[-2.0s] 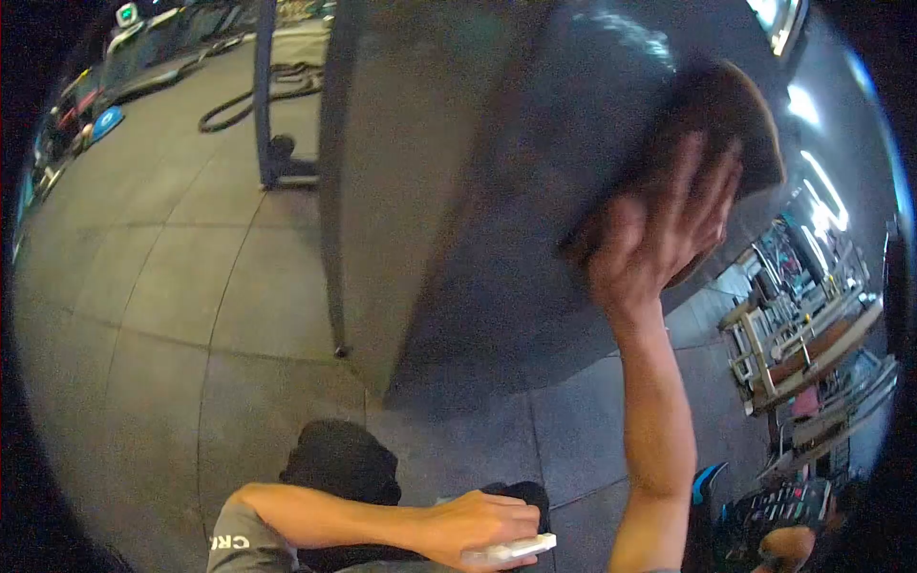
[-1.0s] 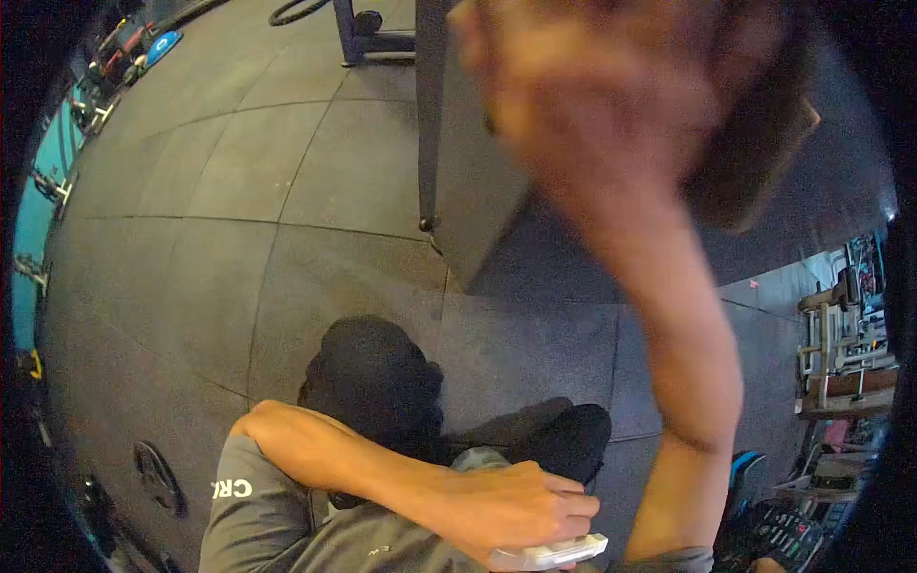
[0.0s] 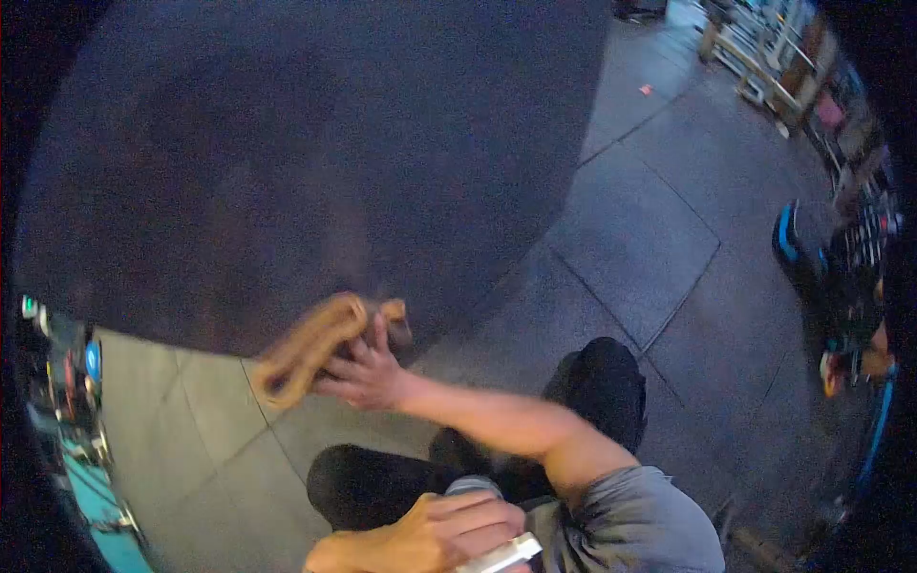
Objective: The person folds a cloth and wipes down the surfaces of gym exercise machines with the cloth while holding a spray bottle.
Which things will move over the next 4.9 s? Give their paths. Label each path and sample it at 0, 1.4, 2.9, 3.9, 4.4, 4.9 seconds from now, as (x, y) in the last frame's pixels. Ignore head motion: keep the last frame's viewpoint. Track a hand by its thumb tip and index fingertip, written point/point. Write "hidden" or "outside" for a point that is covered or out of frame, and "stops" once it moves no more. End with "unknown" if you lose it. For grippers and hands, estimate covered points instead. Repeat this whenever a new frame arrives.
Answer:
brown cloth with yellow trim: (318, 344) (495, 252) (584, 137) (728, 120) (683, 274) (571, 337)
clear spray bottle: (490, 541) (547, 474) (531, 492) (523, 467) (574, 400) (556, 392)
left hand: (527, 561)/(520, 541) (573, 497)/(560, 472) (569, 515)/(555, 491) (565, 485)/(556, 468) (623, 356)/(620, 313) (569, 347)/(560, 331)
right hand: (328, 393)/(306, 376) (459, 261)/(494, 228) (553, 113)/(587, 101) (790, 105)/(760, 67) (806, 258)/(781, 218) (573, 380)/(585, 301)

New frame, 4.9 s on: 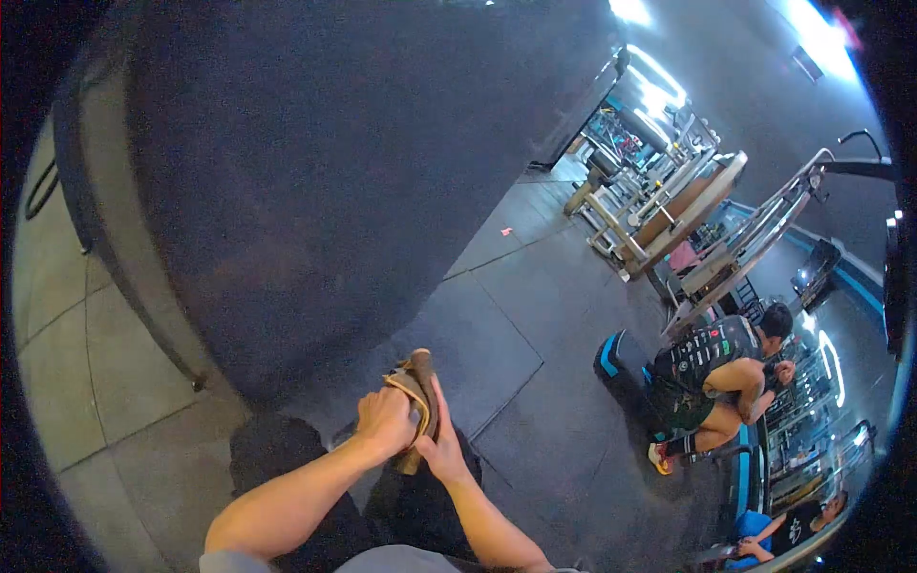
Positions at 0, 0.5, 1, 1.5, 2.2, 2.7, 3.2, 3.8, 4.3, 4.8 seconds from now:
brown cloth with yellow trim: (415, 404) (505, 337) (466, 165) (503, 106) (575, 20) outside (181, 13) (445, 239) (527, 148) (602, 72)
clear spray bottle: (405, 440) (392, 415) (397, 437) (395, 437) (390, 425) (396, 446) (416, 480) (420, 508) (511, 416) (571, 339)
left hand: (412, 413)/(405, 403) (419, 411)/(398, 408) (421, 440)/(408, 427) (416, 440)/(411, 431) (412, 411)/(402, 404) (425, 457)/(407, 450) (435, 488)/(423, 476) (428, 515)/(436, 497) unknown
right hand: (421, 427)/(428, 379) (533, 329)/(540, 311) (451, 166)/(497, 131) (525, 84)/(558, 76) outside outside unknown

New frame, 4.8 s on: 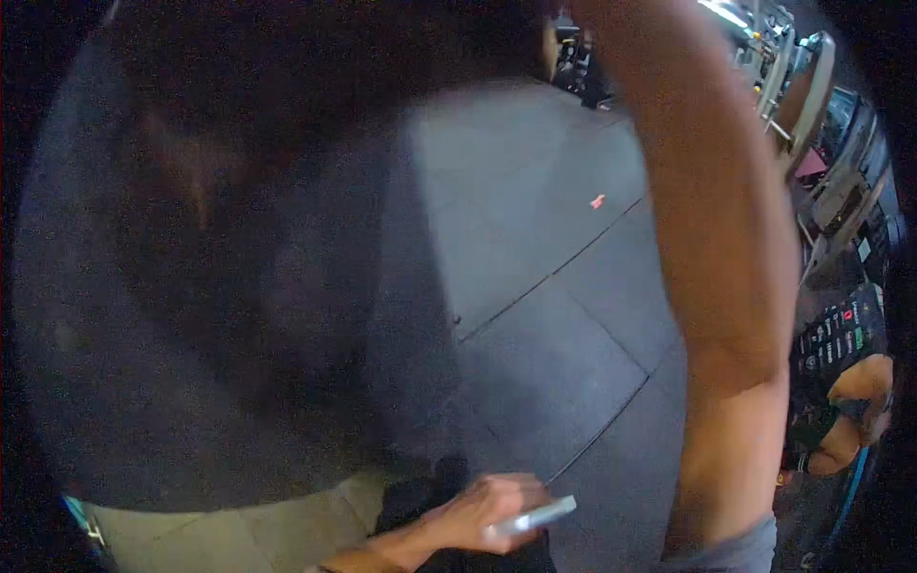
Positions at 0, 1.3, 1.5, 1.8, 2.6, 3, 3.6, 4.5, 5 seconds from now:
brown cloth with yellow trim: (330, 50) hidden hidden (462, 229) (457, 290) (430, 228) (412, 165) (460, 287) (417, 344)
clear spray bottle: (530, 519) hidden hidden (592, 361) (503, 378) (506, 435) (488, 437) (494, 431) (495, 435)

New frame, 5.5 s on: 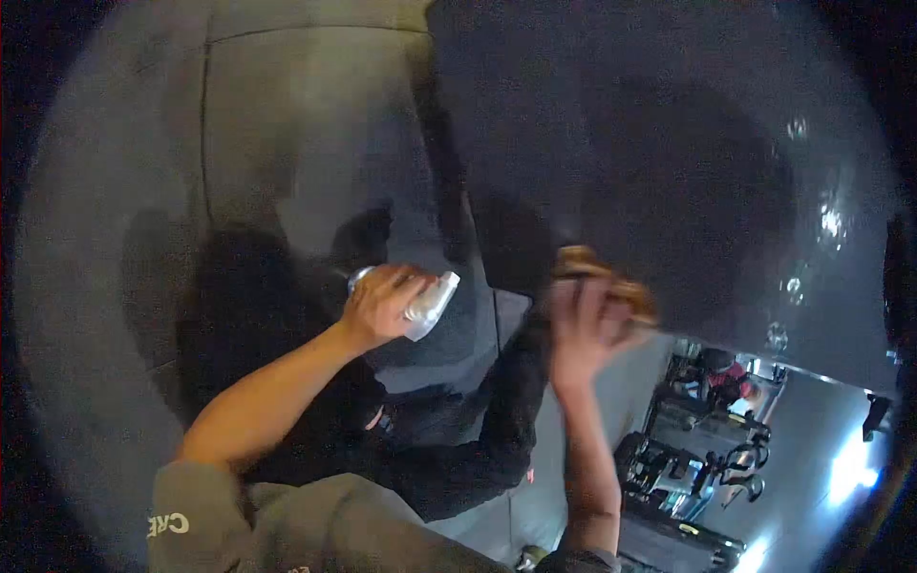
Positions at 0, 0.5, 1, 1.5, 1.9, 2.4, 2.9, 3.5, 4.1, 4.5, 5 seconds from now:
brown cloth with yellow trim: (602, 286) (569, 301) hidden hidden hidden hidden hidden (842, 369) (848, 381) (847, 335) (598, 298)
clear spray bottle: (418, 301) (390, 283) (104, 439) (181, 431) (282, 411) (737, 457) (649, 506) (757, 480) (769, 430) (689, 373) (519, 425)
left hand: (423, 304)/(426, 278) (410, 290)/(409, 264) (82, 404)/(69, 383) unknown
right hand: (567, 311)/(568, 280) (603, 308)/(635, 326) unknown

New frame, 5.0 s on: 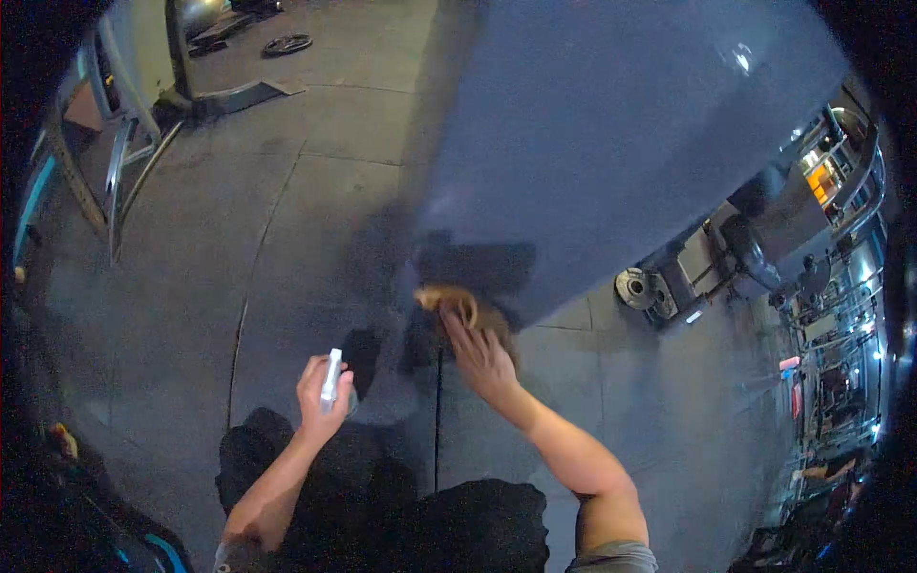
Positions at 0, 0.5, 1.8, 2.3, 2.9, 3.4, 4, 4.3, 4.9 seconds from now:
brown cloth with yellow trim: (466, 315) (635, 28) (518, 247) (453, 330) (564, 302) (526, 386) (460, 377) (459, 374) (444, 363)
clear spray bottle: (334, 381) (321, 385) (301, 369) (300, 374) (432, 395) (429, 442) (406, 431) (395, 431) (391, 433)
left hand: (349, 375)/(342, 368) (339, 380)/(328, 373) (313, 361)/(306, 353) (315, 367)/(307, 355) (465, 391)/(459, 378) (444, 429)/(434, 412) (418, 416)/(413, 403) (407, 417)/(402, 405) (407, 426)/(403, 417)
right hand: (466, 341)/(451, 309) (603, 29)/outside (499, 290)/(482, 249) (458, 368)/(453, 348) (505, 355)/(499, 322) (495, 391)/(540, 391) (481, 372)/(470, 365) (484, 367)/(470, 360) (472, 355)/(462, 355)

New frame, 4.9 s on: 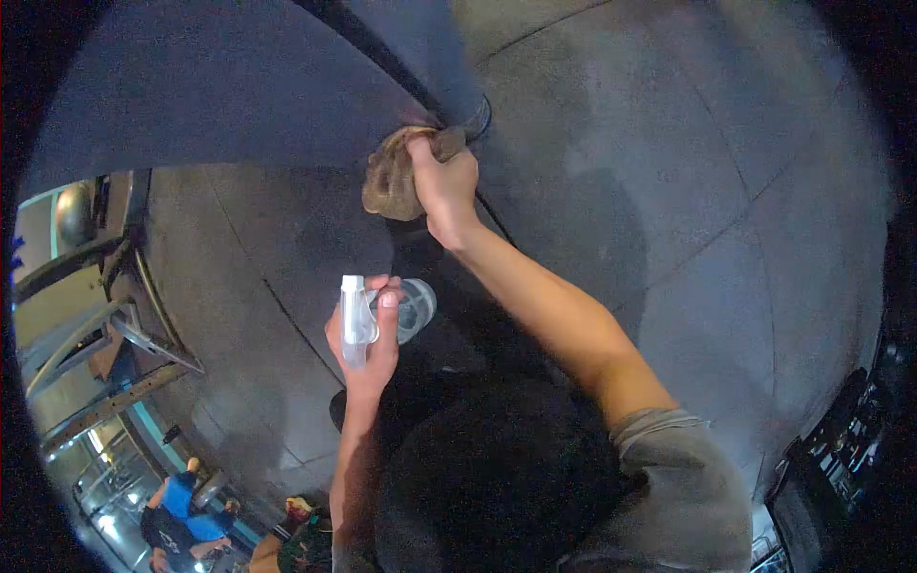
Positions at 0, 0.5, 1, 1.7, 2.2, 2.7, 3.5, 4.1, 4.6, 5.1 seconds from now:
brown cloth with yellow trim: (401, 172) (413, 167) (426, 167) (411, 168) (492, 177) (476, 185) (510, 109) outside outside hidden
clear spray bottle: (381, 315) (400, 323) (408, 324) (414, 327) (410, 336) (412, 336) (437, 340) (415, 336) stops
left hand: (391, 294)/(386, 282) (413, 302)/(408, 291) (419, 304)/(412, 293) (425, 308)/(419, 296) (420, 321)/(415, 310) (421, 319)/(419, 308) (446, 323)/(442, 311) (424, 321)/(420, 309) (429, 319)/(420, 307) (433, 326)/(423, 311)
right hand: (421, 135)/(419, 141) (447, 134)/(434, 140) (462, 133)/(438, 135) (444, 132)/(426, 137) (525, 160)/(516, 146) (488, 163)/(493, 146) (537, 85)/(524, 86) (433, 54)/outside (289, 23)/outside unknown

